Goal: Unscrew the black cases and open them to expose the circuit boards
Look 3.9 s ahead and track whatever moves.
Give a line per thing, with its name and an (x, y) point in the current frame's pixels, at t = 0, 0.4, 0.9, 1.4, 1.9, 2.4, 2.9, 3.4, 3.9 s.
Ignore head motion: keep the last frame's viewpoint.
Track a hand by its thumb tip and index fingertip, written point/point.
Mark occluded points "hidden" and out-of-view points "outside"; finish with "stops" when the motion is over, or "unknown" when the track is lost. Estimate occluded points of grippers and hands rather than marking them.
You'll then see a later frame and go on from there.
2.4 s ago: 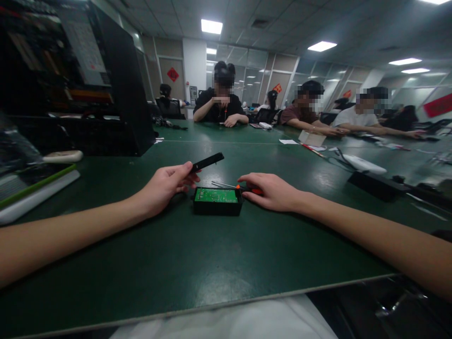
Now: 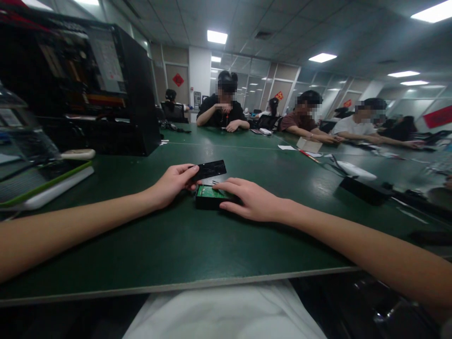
black case with green circuit board: (215, 198) (215, 198) (214, 197) (214, 197) (214, 198) (215, 197) (215, 198) (215, 197) (316, 145)
right hand: (222, 207)/(213, 189) (219, 208)/(213, 188) (220, 208)/(215, 188) (220, 209)/(211, 188) (220, 209)/(211, 187) (219, 210)/(215, 188) (219, 210)/(213, 187) (221, 208)/(212, 187) (313, 149)/(321, 143)

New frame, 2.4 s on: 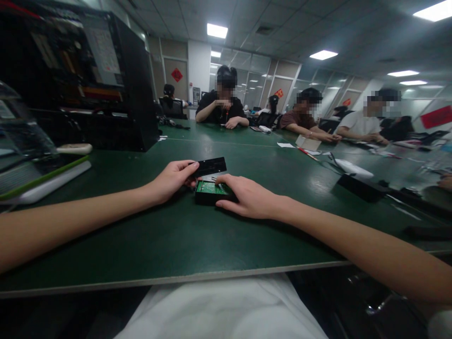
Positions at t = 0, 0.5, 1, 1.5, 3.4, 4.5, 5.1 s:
black case with green circuit board: (214, 193) (214, 193) (214, 193) (315, 142) (326, 170) stops
flat black case lid: (209, 167) (209, 167) (209, 167) (206, 163) (329, 159) (324, 160) (321, 161)
left hand: (204, 164)/(203, 171) (204, 165)/(203, 172) (204, 164)/(203, 171) (203, 165)/(204, 168) (213, 190)/(217, 183) (212, 191)/(217, 191) (212, 192)/(216, 193)
right hand: (218, 205)/(214, 183) (218, 206)/(212, 183) (220, 204)/(211, 183) (312, 146)/(320, 140) (325, 161)/(332, 158) (321, 167)/(325, 163) (315, 164)/(318, 160)

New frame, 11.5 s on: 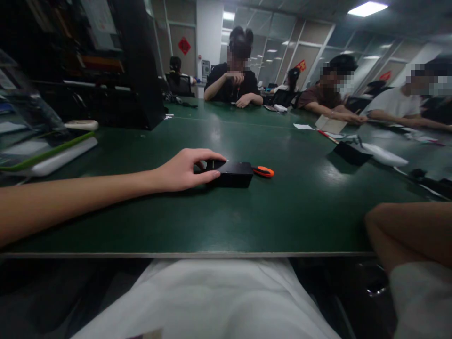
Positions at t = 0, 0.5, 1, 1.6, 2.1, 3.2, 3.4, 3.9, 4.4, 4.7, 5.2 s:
orange and black screwdriver: (254, 170) (254, 170) (254, 170) (256, 162) (262, 124) (255, 123) (258, 121) (252, 120) (254, 120) (248, 119) (247, 115)
left hand: (220, 174)/(227, 161) (221, 174)/(227, 161) (221, 174)/(226, 161) (221, 175)/(229, 161) (226, 177)/(234, 162) (226, 187)/(239, 168) (225, 186)/(243, 170) (224, 199)/(246, 173) (225, 198)/(246, 171) stops

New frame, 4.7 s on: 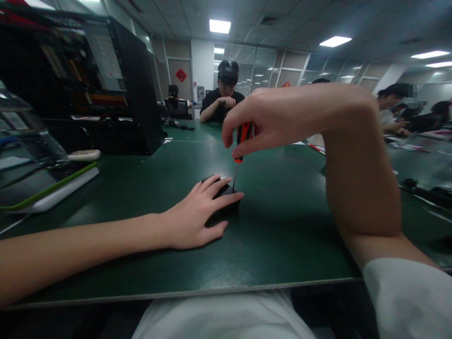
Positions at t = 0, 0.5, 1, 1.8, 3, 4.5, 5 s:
orange and black screwdriver: (239, 153) (238, 150) (238, 150) (241, 152) (227, 150) (224, 152) (222, 155)
left hand: (224, 223)/(243, 195) (223, 221)/(243, 195) (223, 221)/(243, 195) (220, 220)/(241, 195) (218, 218)/(241, 194) (220, 196)/(223, 178) (224, 188)/(232, 190)
right hand: (236, 151)/(228, 145) (242, 147)/(230, 142) (236, 139)/(231, 138) (242, 142)/(232, 133) (229, 142)/(222, 138) (222, 141)/(218, 141) (220, 146)/(212, 143)

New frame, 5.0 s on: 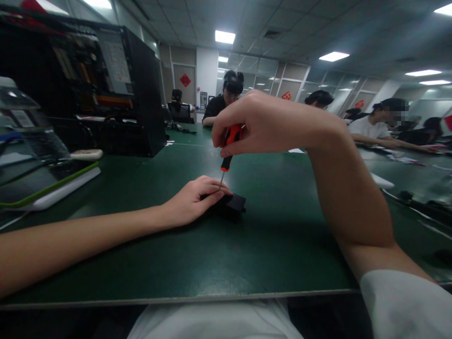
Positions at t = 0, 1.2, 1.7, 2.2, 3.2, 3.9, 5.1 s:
orange and black screwdriver: (226, 162) (222, 165) (227, 169) (271, 176) hidden (267, 200) (257, 195)
left hand: (224, 193)/(233, 195) (222, 189)/(225, 198) (223, 191)/(227, 200) (228, 208)/(232, 195) (226, 210)/(234, 197) (226, 211)/(232, 193) (225, 205)/(231, 190)
right hand: (223, 153)/(216, 149) (220, 147)/(220, 145) (234, 166)/(228, 163) (266, 179)/(288, 174) unknown

